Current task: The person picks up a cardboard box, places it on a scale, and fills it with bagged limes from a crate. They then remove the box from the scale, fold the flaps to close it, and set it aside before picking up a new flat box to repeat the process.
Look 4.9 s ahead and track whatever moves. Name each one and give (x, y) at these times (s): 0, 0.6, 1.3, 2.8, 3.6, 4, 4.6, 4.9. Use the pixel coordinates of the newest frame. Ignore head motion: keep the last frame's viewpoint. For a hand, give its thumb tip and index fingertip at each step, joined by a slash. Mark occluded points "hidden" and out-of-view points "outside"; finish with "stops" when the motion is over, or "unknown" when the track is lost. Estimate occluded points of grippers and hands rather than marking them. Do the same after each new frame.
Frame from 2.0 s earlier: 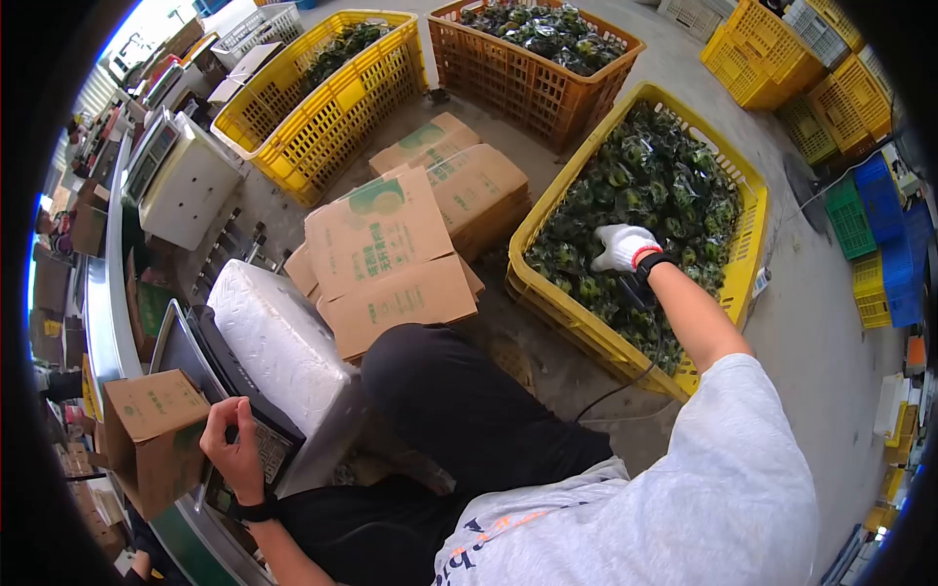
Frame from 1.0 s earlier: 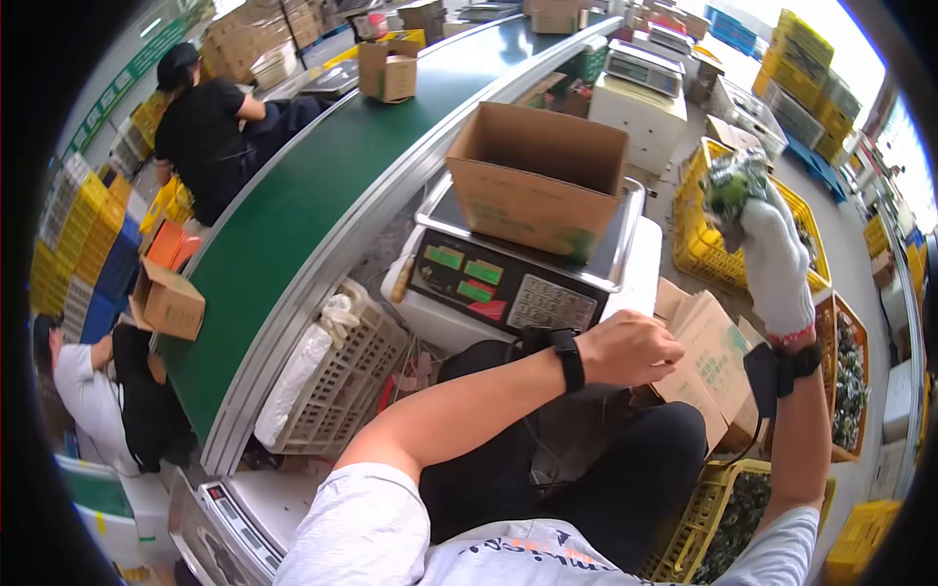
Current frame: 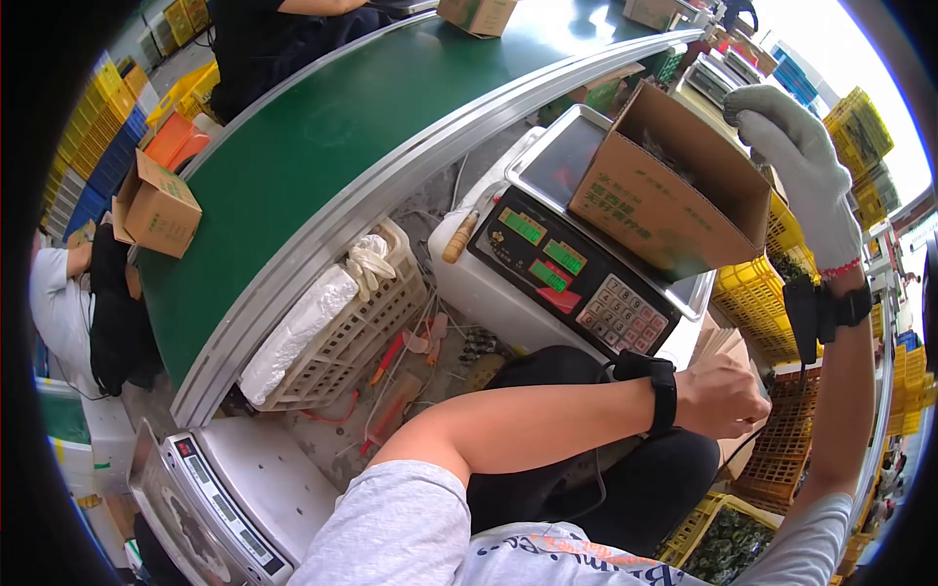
bagged limes: hidden hidden (728, 155) (774, 181) hidden hidden hidden hidden
left hand: (743, 422)/(735, 414) (747, 425)/(741, 414) (754, 413)/(746, 405) (749, 412)/(741, 402) (742, 421)/(736, 411) (738, 415)/(732, 406) (746, 402)/(741, 390) (752, 391)/(745, 382)
right hand: (754, 122)/(732, 107) (706, 198)/(706, 198) (732, 160)/(728, 141) (779, 194)/(769, 120) (803, 505)/(798, 511) (813, 241)/(806, 226) (722, 247)/(711, 236) (737, 214)/(707, 189)

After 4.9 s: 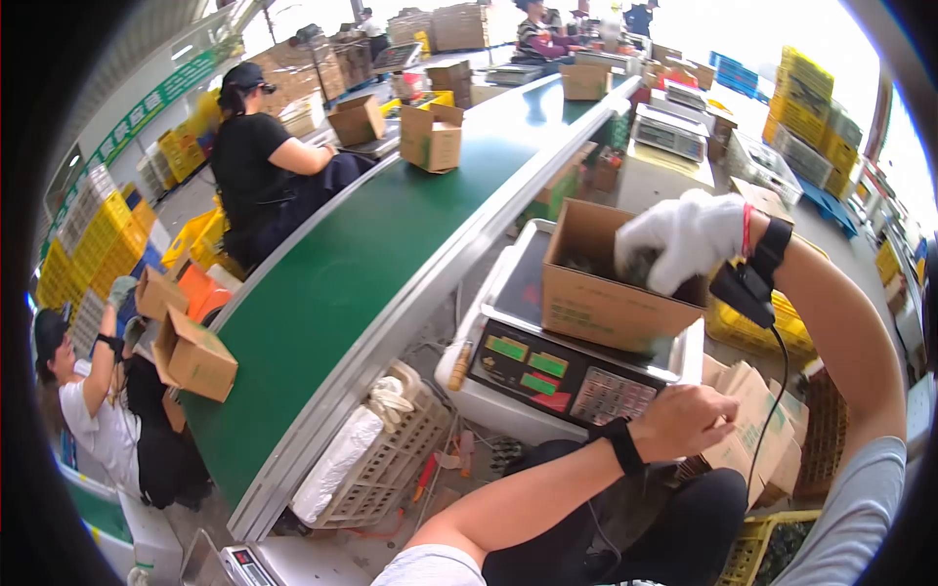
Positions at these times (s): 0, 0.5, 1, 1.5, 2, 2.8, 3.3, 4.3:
bagged limes: (639, 264) (687, 249) hidden hidden hidden hidden hidden hidden
left hand: (731, 427)/(724, 421) (731, 425)/(722, 420) (690, 342)/(696, 320) (583, 326)/(587, 312) (582, 327)/(585, 314) (584, 329)/(589, 315) (575, 333)/(584, 323) (570, 311)/(581, 286)
right hand: (660, 287)/(633, 273) (708, 233)/(684, 222) (674, 269)/(661, 246) (618, 306)/(589, 269) (670, 285)/(666, 277) (607, 300)/(593, 285) (601, 294)/(585, 279) (840, 373)/(838, 340)

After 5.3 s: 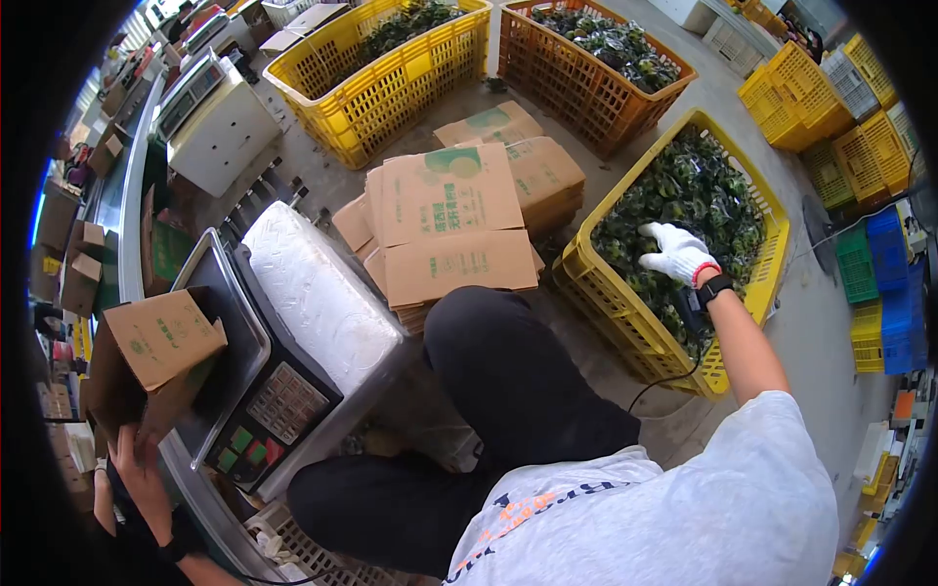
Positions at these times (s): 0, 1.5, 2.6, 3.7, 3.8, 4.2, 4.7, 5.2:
open cardboard box: (150, 359) (143, 322) (138, 348) (138, 348) (160, 316) (152, 341) (156, 373) (164, 371)
bagged limes: hidden (628, 196) (125, 413) (125, 413) (125, 413) (125, 413) hidden hidden
left hand: (147, 438)/(140, 429) (149, 391)/(130, 379) (135, 490)/(139, 484) (124, 452)/(122, 420) (124, 435)/(126, 399) (117, 423)/(131, 376) (116, 429)/(128, 384) (114, 419)/(136, 374)
right hand: (649, 259)/(649, 230) (643, 169)/(608, 168) (95, 354)/(62, 331) (164, 228)/(179, 211) (187, 233)/(183, 218) (208, 260)/(190, 237) (99, 320)/(100, 308) (127, 407)/(137, 352)

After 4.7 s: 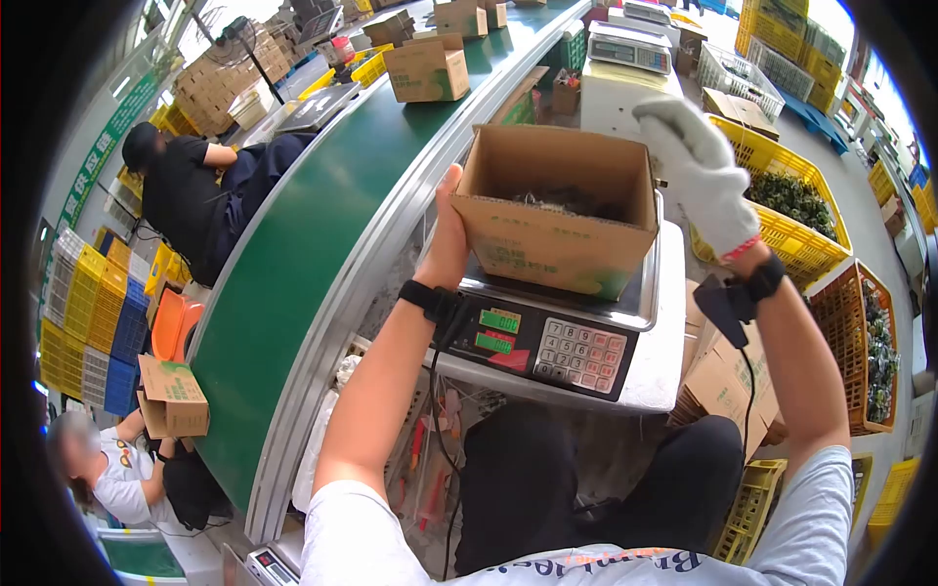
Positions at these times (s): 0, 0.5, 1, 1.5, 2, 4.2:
left hand: (443, 163)/(490, 163) (454, 156)/(508, 171) (427, 162)/(471, 163) (563, 376)/(584, 348) (600, 474)/(620, 431) (600, 454)/(593, 409)
right hand: (638, 137)/(629, 127) (547, 196)/(584, 183) (817, 292)/(796, 271) (819, 475)/(815, 468) (779, 545)/(774, 541) (737, 151)/(702, 101)

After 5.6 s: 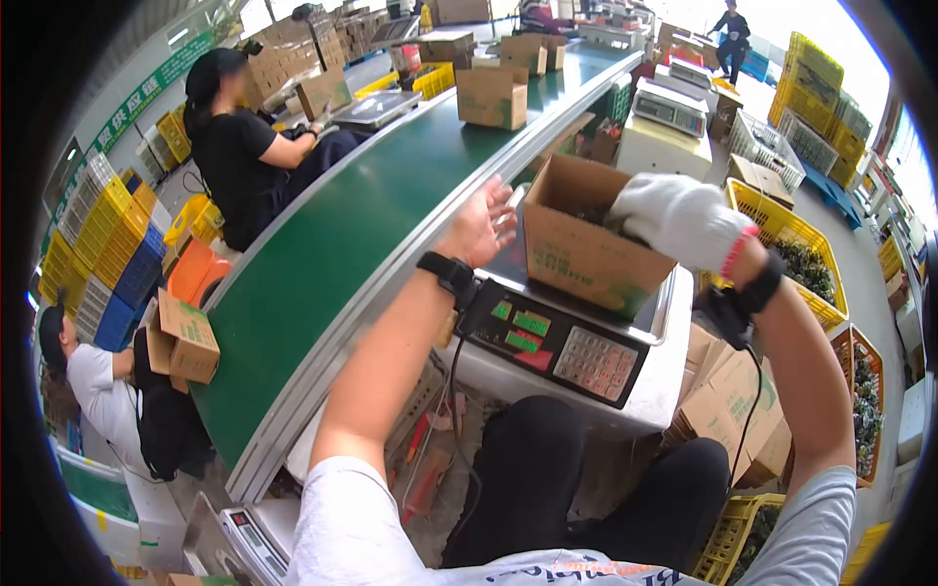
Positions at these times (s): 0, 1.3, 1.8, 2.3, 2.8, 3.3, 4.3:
left hand: (496, 175)/(513, 195) (538, 193)/(565, 225) (540, 195)/(562, 226) (540, 194)/(562, 226) (539, 190)/(572, 231) (513, 173)/(531, 200) (524, 187)/(537, 221)
right hand: (633, 222)/(624, 212) (585, 227)/(570, 219) (575, 224)/(568, 211) (643, 226)/(643, 209) (619, 238)/(606, 231) (682, 184)/(673, 162) (723, 242)/(706, 231)

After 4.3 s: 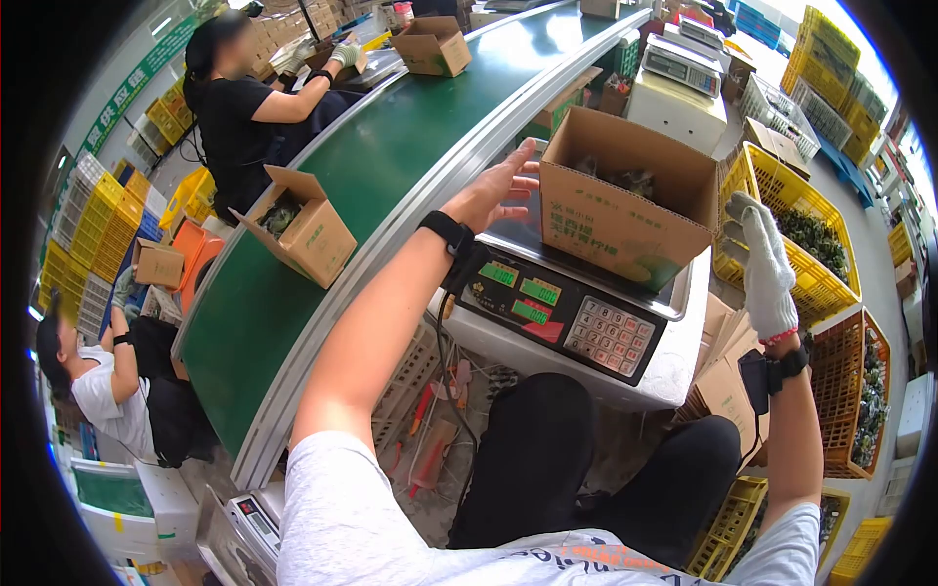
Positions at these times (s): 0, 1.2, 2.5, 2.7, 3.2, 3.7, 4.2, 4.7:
bagged limes: hidden hidden (635, 176) (625, 147) (641, 153) (642, 155) hidden hidden
left hand: (531, 142)/(545, 179) (535, 578)/outside (588, 479)/(610, 446) (579, 476)/(602, 444) (591, 500)/(619, 465) (592, 504)/(620, 465) stops
right hand: (755, 215)/(735, 200) (662, 163)/(655, 154) (654, 167)/(651, 161) (654, 140)/(659, 131) (675, 142)/(682, 143) (669, 143)/(680, 145) (634, 177)/(619, 170) (643, 184)/(632, 176)

